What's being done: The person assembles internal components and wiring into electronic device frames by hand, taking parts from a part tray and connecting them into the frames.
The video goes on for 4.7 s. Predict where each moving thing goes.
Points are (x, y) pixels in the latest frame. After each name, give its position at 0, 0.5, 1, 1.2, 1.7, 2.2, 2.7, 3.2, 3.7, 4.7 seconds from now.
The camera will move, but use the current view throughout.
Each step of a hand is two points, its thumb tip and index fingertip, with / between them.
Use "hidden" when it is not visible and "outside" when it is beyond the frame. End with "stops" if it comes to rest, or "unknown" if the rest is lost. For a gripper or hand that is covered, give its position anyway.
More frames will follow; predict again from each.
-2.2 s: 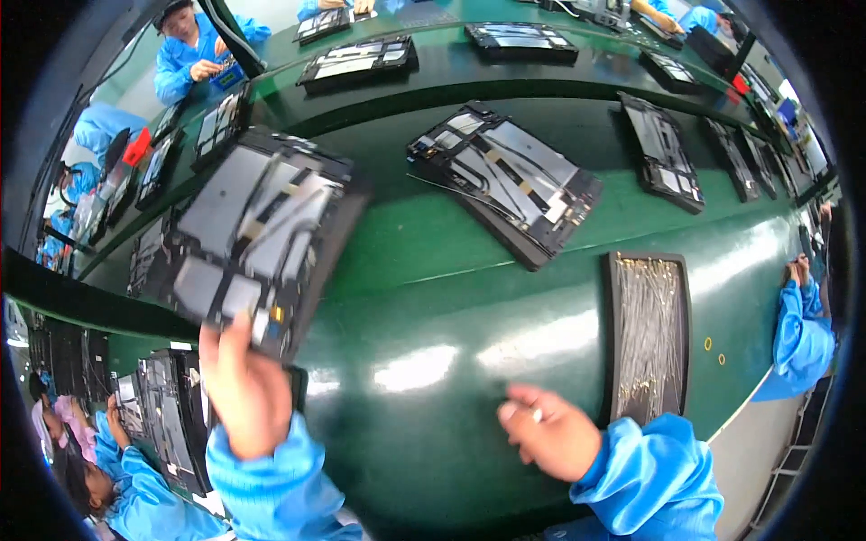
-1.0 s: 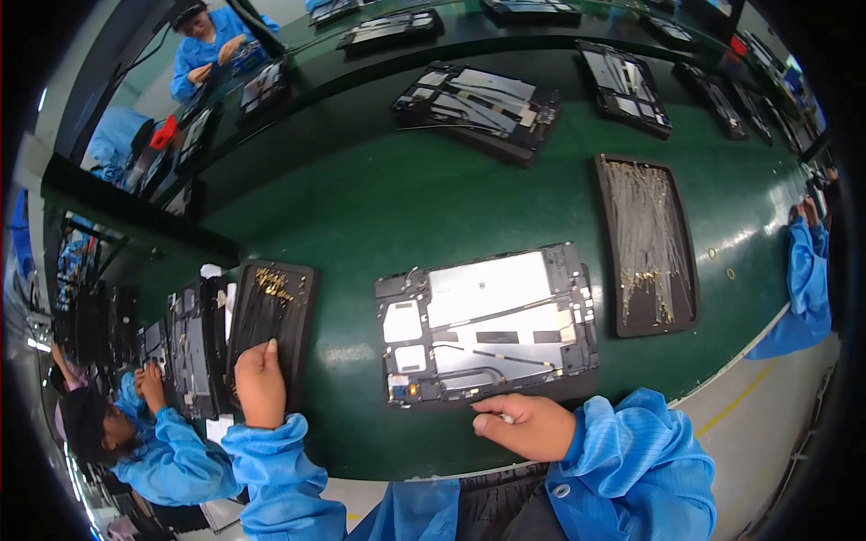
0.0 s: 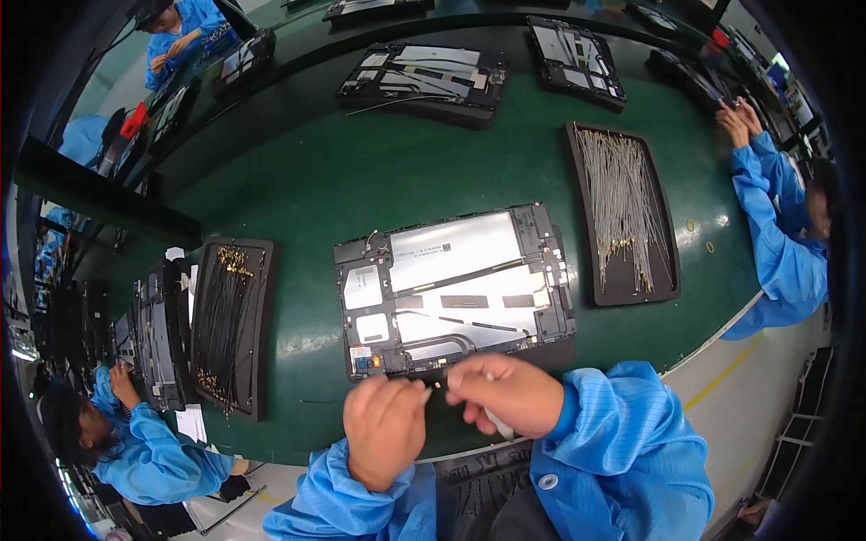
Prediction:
small white pressing tool: (497, 417) (445, 353) (426, 352) (434, 348) (450, 340) hidden hidden hidden hidden (547, 351)
thin black cable: (338, 402) (343, 387) (345, 385) (341, 390) (376, 381) (400, 372) (403, 357) (372, 346) (384, 283) (384, 283)
thin grey cable: hidden hidden hidden hidden hidden hidden hidden hidden (599, 220) (458, 361)
left hand: (421, 396)/(420, 387) (417, 382)/(416, 368) (417, 385)/(416, 368) (412, 387)/(408, 370) (341, 384)/(345, 377) (398, 387)/(409, 394) (387, 369)/(402, 386) (376, 379)/(378, 394) (360, 366)/(383, 381) (479, 383)/(485, 375)
right hand: (453, 380)/(442, 389) (460, 338)/(454, 319) (434, 349)/(435, 347) (394, 387)/(403, 374) (456, 285)/(445, 288) (394, 342)/(402, 328) (410, 339)/(399, 322) (394, 322)/(399, 322) (602, 263)/(602, 244) (518, 370)/(508, 325)

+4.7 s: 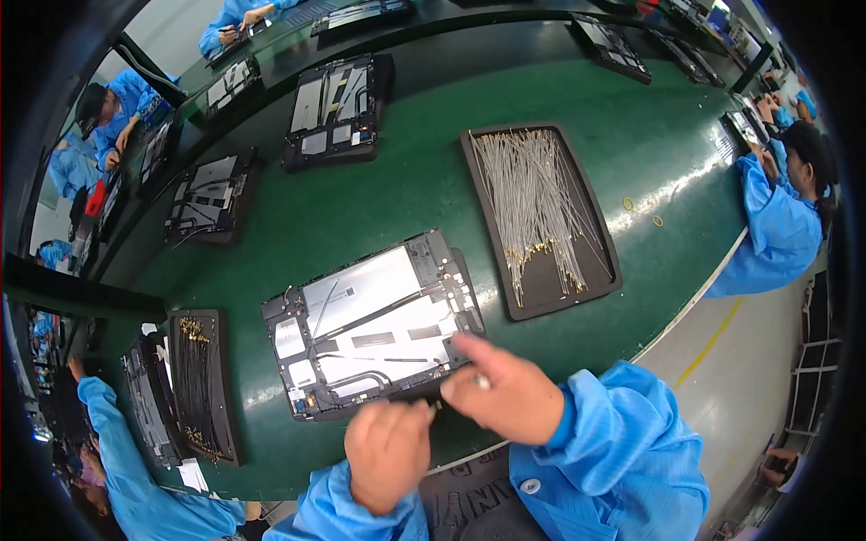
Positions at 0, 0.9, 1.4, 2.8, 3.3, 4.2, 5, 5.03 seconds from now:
tablet frame on foam pad: (372, 325) (372, 325) (368, 330) (106, 266) stops
tablet frame on foam pad: (336, 108) (336, 108) (336, 108) (266, 147) (327, 304) (359, 329) stops
small white pressing tool: (482, 383) (520, 391) (539, 395) (290, 229) (412, 463) (395, 451) (364, 400) (355, 402)
thin grey cable: (392, 403) (344, 416) hidden hidden hidden hidden hidden hidden
left hand: (419, 419)/(421, 413) (415, 400)/(414, 384) (304, 388)/(303, 375) (279, 373)/(273, 362) (282, 364)/(283, 337) (191, 376)/(190, 374) (211, 396)/(204, 393) (215, 402)/(207, 399)
right hand: (450, 407)/(440, 360) (410, 388)/(414, 377) (499, 331)/(498, 343) (270, 176)/(276, 193) (348, 429)/(364, 434) (346, 425)/(356, 433) (333, 409)/(342, 394) (323, 410)/(332, 393)

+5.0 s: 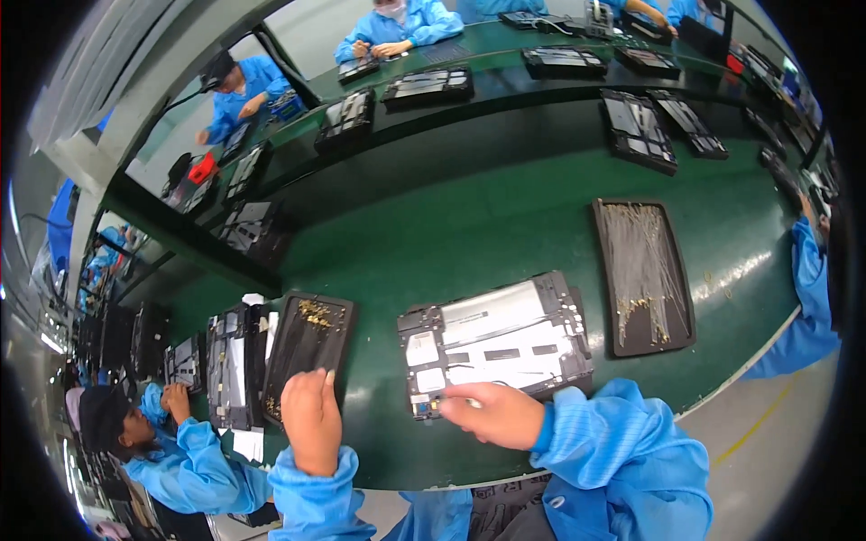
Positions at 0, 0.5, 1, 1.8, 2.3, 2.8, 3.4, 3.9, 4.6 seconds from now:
small white pressing tool: (474, 403) (494, 419) (498, 397) (479, 395) (470, 393) (478, 385) (466, 365) hidden hidden
thin black cable: (319, 368) (411, 424) (402, 424) (402, 420) (402, 418) (421, 422) (436, 413) (447, 342) (447, 342)
left hand: (328, 380)/(321, 375) (438, 438)/(438, 426) (461, 425)/(460, 414) (463, 422)/(461, 413) (462, 423)/(461, 413) (411, 430)/(426, 433) (445, 440)/(450, 434) (419, 423)/(433, 428) (417, 423)/(429, 424)
right hand: (450, 403)/(448, 395) (471, 419)/(463, 422) (502, 371)/(494, 356) (487, 382)/(484, 371) (476, 385)/(473, 382) (481, 345)/(474, 349) (449, 358)/(449, 357) (534, 327)/(531, 325) (652, 335)/(654, 332)

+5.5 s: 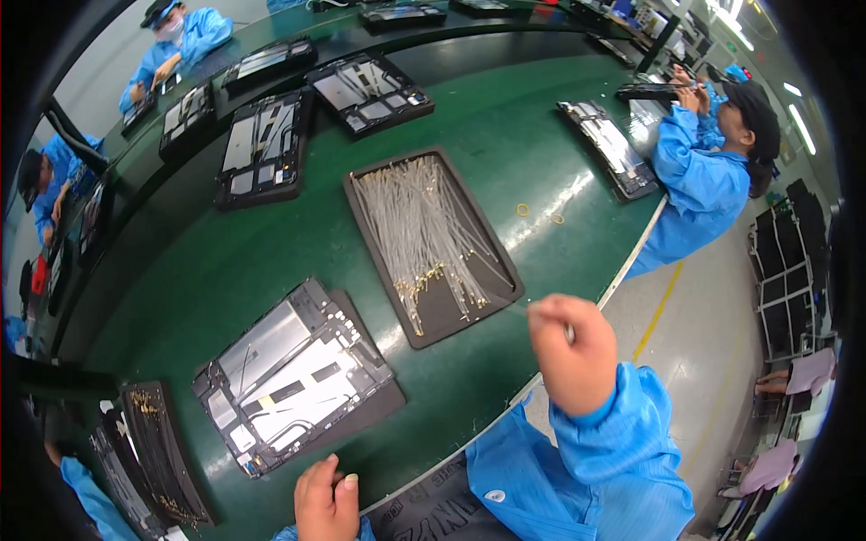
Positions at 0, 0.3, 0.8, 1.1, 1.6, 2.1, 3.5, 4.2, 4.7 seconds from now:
tablet frame on foam pad: (294, 379) (294, 379) (294, 379) (294, 379) (294, 379) (294, 379) (180, 327) (96, 320) (96, 320)
tablet frame on foam pad: (262, 146) (262, 146) (262, 146) (262, 146) (262, 146) (262, 146) (262, 146) (175, 215) (144, 248)
small white pressing tool: (570, 333) (402, 461) (350, 398) (344, 402) (343, 401) hidden (261, 440) hidden hidden
thin grey cable: (503, 298) (366, 479) (284, 459) (278, 457) (277, 460) (277, 459) hidden hidden hidden
left hand: (351, 482)/(337, 461) (373, 486)/(368, 477) (337, 427)/(334, 418) (336, 429)/(333, 418) (340, 429)/(333, 418) (337, 433)/(333, 421) (178, 397)/(202, 386) (142, 269)/(165, 294) (126, 307)/(136, 300)
right hand: (529, 337)/(527, 323) (384, 482)/(371, 474) (355, 373)/(349, 349) (347, 386)/(340, 369) (349, 382)/(339, 369) (327, 409)/(330, 398) (193, 388)/(211, 402) (318, 416)/(321, 420) (317, 417)/(321, 418)

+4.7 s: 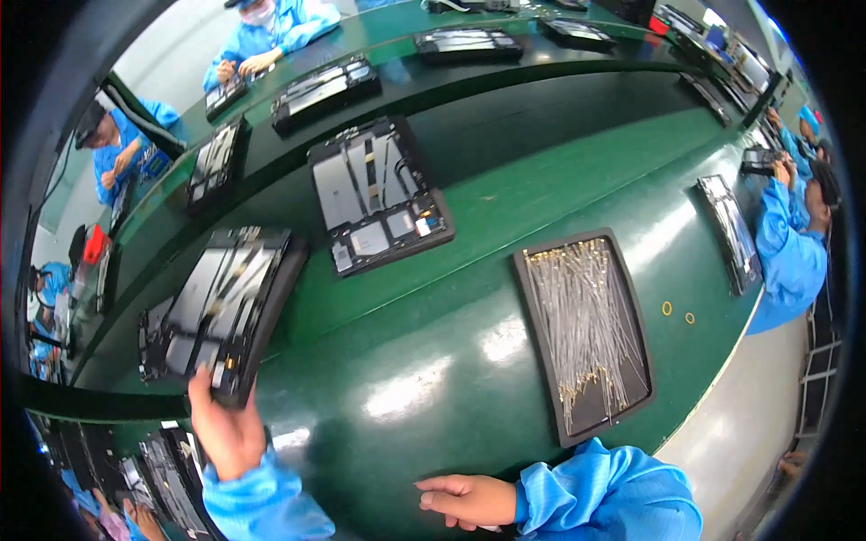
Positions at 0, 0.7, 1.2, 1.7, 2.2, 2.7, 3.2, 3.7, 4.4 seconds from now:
tablet frame on foam pad: (230, 311) (567, 242) stops
tablet frame on foam pad: (377, 193) (377, 193) (360, 197) (406, 450) (418, 454) stops
thin black cable: hidden hidden hidden hidden (222, 468) outside outside outside outside
left hand: (202, 368)/(213, 357) (374, 298)/(371, 318) (298, 260)/(305, 267) (277, 474)/(278, 459) (222, 478)/(222, 477) (312, 539)/(301, 540) outside (408, 525)/(401, 520) (406, 527)/(400, 521)
right hand: (427, 500)/(420, 491) (505, 502)/(487, 499) (520, 484)/(501, 482) outside/(489, 535) outside outside/(402, 530) outside (430, 510)/(421, 482) (388, 537)/(397, 527)

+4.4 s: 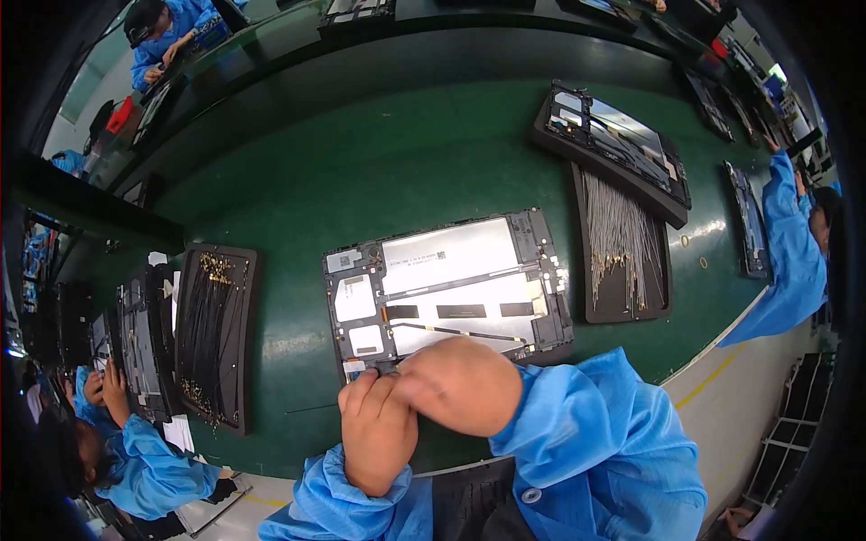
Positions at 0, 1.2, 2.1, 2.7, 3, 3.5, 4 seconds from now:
small white pressing tool: hidden hidden hidden hidden hidden (563, 454) (543, 343)
thin black cable: (336, 406) (395, 374) (388, 309) stops
thin grey cable: hidden hidden hidden (628, 286) (630, 278) (516, 456) (396, 388)
left hand: (410, 397)/(408, 383) (395, 410)/(400, 396) (361, 395)/(377, 397) (365, 395)/(376, 397) (375, 399)/(385, 403) (509, 465)/(522, 457) (468, 375)/(473, 362)
right hand: (404, 381)/(414, 374) (383, 345)/(381, 324) (629, 278)/(629, 271) (624, 326)/(622, 313) (623, 327)/(625, 308) (544, 472)/(526, 420) (555, 316)/(549, 288)

